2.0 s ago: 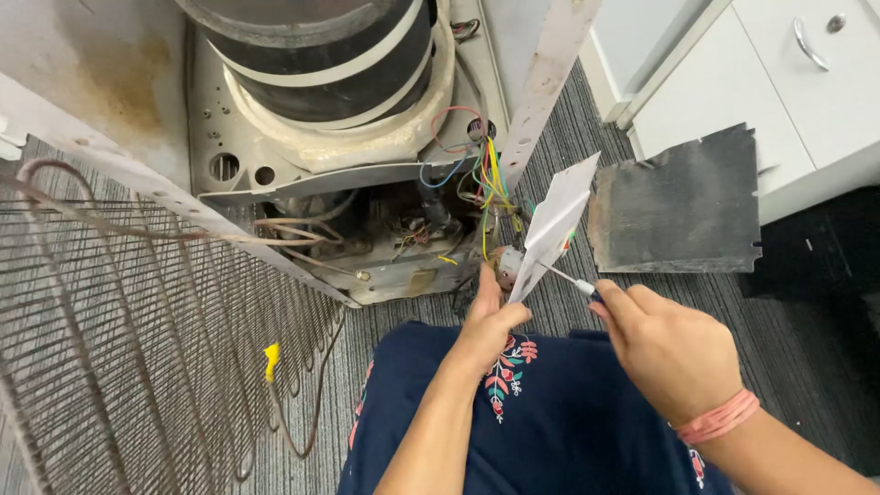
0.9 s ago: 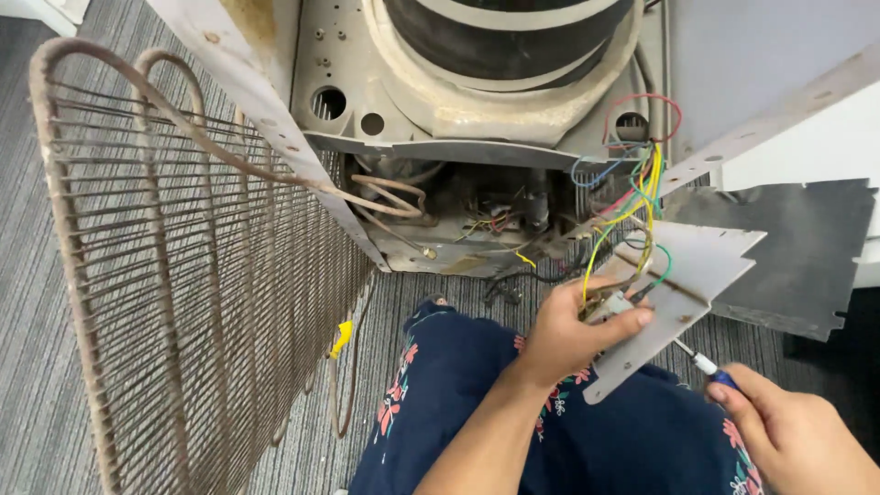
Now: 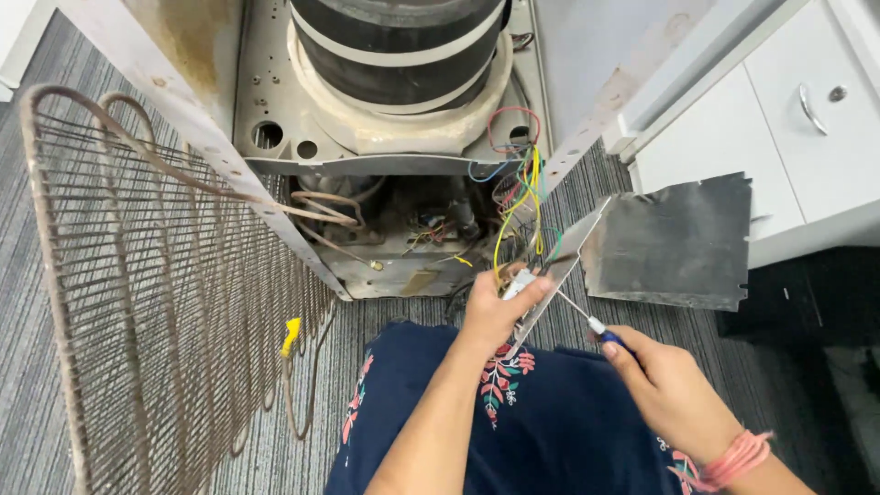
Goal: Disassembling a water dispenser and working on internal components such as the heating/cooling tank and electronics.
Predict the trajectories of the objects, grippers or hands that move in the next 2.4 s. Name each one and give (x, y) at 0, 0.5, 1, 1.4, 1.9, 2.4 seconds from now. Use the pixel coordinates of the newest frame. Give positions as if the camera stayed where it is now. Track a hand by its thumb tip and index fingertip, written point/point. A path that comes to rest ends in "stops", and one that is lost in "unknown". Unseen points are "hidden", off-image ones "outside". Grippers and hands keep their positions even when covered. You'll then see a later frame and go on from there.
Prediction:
blue and white screwdriver: (598, 327) (598, 343) (592, 320) (584, 316) (625, 339) hidden
grey metal panel with wired thermostat: (557, 275) (563, 281) (545, 273) (542, 268) (579, 275) (598, 279)
left hand: (545, 285)/(535, 277) (548, 291)/(533, 272) (527, 280)/(526, 275) (515, 274)/(513, 268) (565, 305)/(565, 282) (579, 327)/(576, 302)
right hand: (606, 349)/(602, 337) (618, 357)/(628, 391) (595, 338)/(630, 346) (586, 331)/(602, 340) (630, 356)/(639, 370) (656, 351)/(667, 350)

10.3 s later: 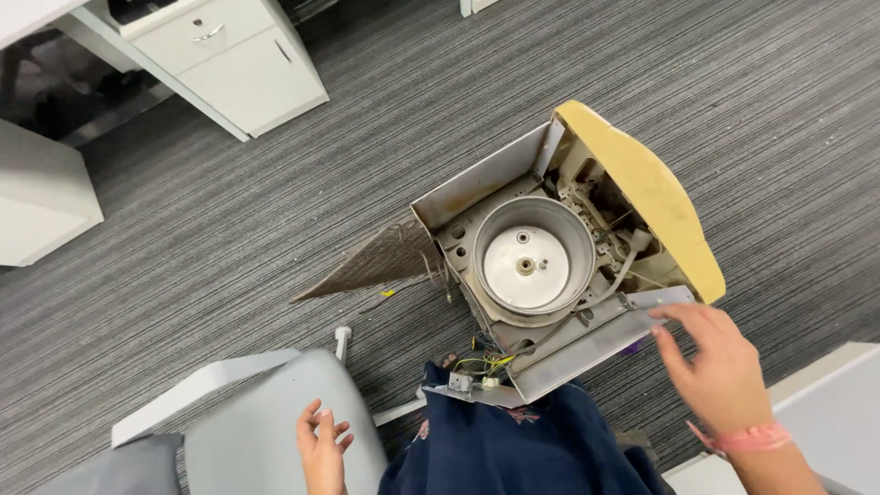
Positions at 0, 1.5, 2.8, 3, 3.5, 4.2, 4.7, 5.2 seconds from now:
white plastic valve fitting: (639, 241) (639, 241) (630, 339) (635, 336) (648, 311) (642, 312) (643, 313) (644, 306)
left hand: (328, 411)/(320, 401) outside (589, 359)/(576, 336) (587, 356)/(572, 334) (592, 347)/(583, 335) (579, 318)/(587, 294) stops
right hand: (656, 332)/(659, 315) (607, 297)/(597, 287) (604, 368)/(615, 361) (605, 371)/(621, 354) (617, 336)/(632, 314) (609, 334)/(617, 310) (607, 334)/(618, 314) (598, 322)/(611, 323)

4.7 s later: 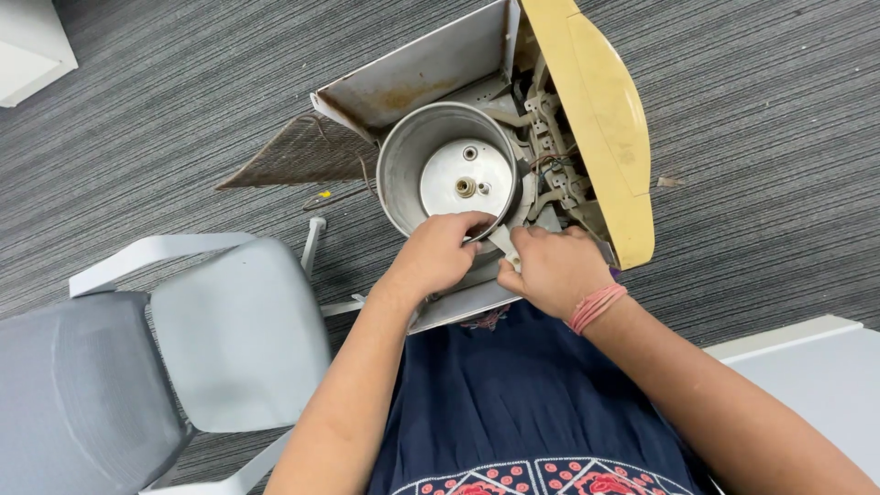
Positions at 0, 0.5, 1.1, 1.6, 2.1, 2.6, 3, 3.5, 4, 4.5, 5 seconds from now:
white plastic valve fitting: (507, 247) (498, 239) (499, 239) (494, 238) (497, 241) (500, 240) (510, 246) (515, 250) (532, 261) (484, 191) (530, 109)
round steel water tank: (447, 172) (451, 167) (453, 174) (450, 169) (444, 169) (445, 172) (447, 171) (447, 179) (456, 187) (413, 146) hidden
left hand: (478, 247)/(493, 218) (480, 247)/(495, 218) (483, 246)/(496, 219) (482, 241)/(493, 213) (492, 230)/(488, 215) (495, 248)/(493, 201) (495, 247)/(505, 223) (495, 251)/(506, 228) (490, 260)/(507, 238) (466, 220)/(491, 200) (524, 139)/(534, 128)
right hand: (505, 264)/(526, 244) (497, 250)/(520, 253) (495, 251)/(524, 250) (496, 263)/(517, 240) (492, 270)/(513, 237) (493, 267)/(517, 233) (498, 271)/(517, 235) (510, 270)/(520, 241) (506, 287)/(526, 250) outside outside

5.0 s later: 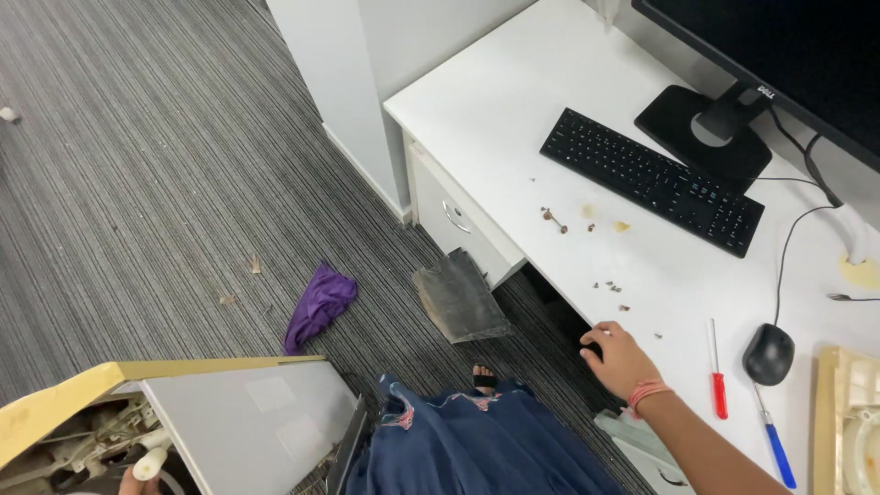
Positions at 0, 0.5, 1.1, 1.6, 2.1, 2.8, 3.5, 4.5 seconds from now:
white plastic valve fitting: (150, 463) (149, 464) (148, 465) (182, 466) (190, 461) (174, 473) outside (194, 453)
small cream plastic nut: (622, 226) (622, 226) (623, 231) (514, 279) (372, 340) outside hidden hidden
right hand: (585, 349)/(585, 339) (613, 260)/(608, 231) (621, 249)/(625, 227) (612, 226)/(612, 226) (397, 315)/(394, 310) (132, 487)/(127, 476) outside (196, 478)/(189, 473)

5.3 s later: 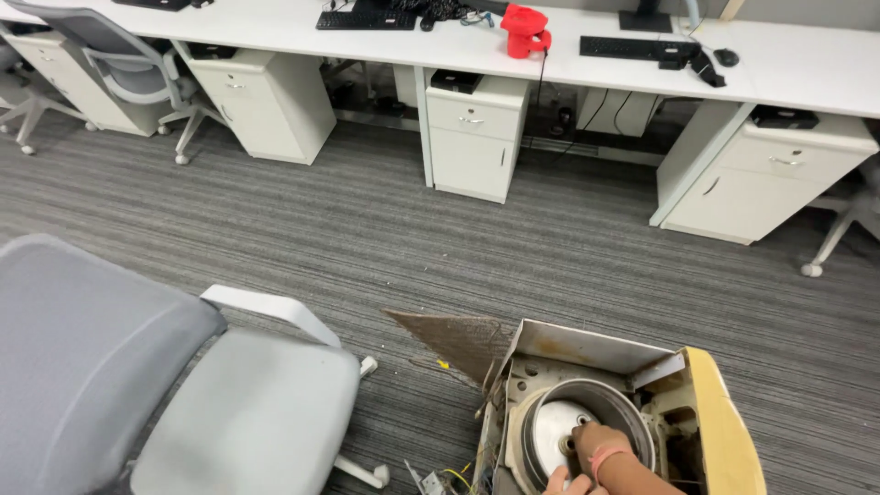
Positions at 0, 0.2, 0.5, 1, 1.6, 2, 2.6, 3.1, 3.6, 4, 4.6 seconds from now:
right hand: (591, 461)/(589, 449) (592, 473)/(592, 467) (590, 467)/(594, 468) (584, 442)/(579, 434) (574, 459)/(572, 451) (574, 471)/(571, 448) (575, 469)/(572, 455) (577, 462)/(573, 453) (576, 468)/(579, 465) (581, 461)/(574, 448) (577, 460)/(581, 458)

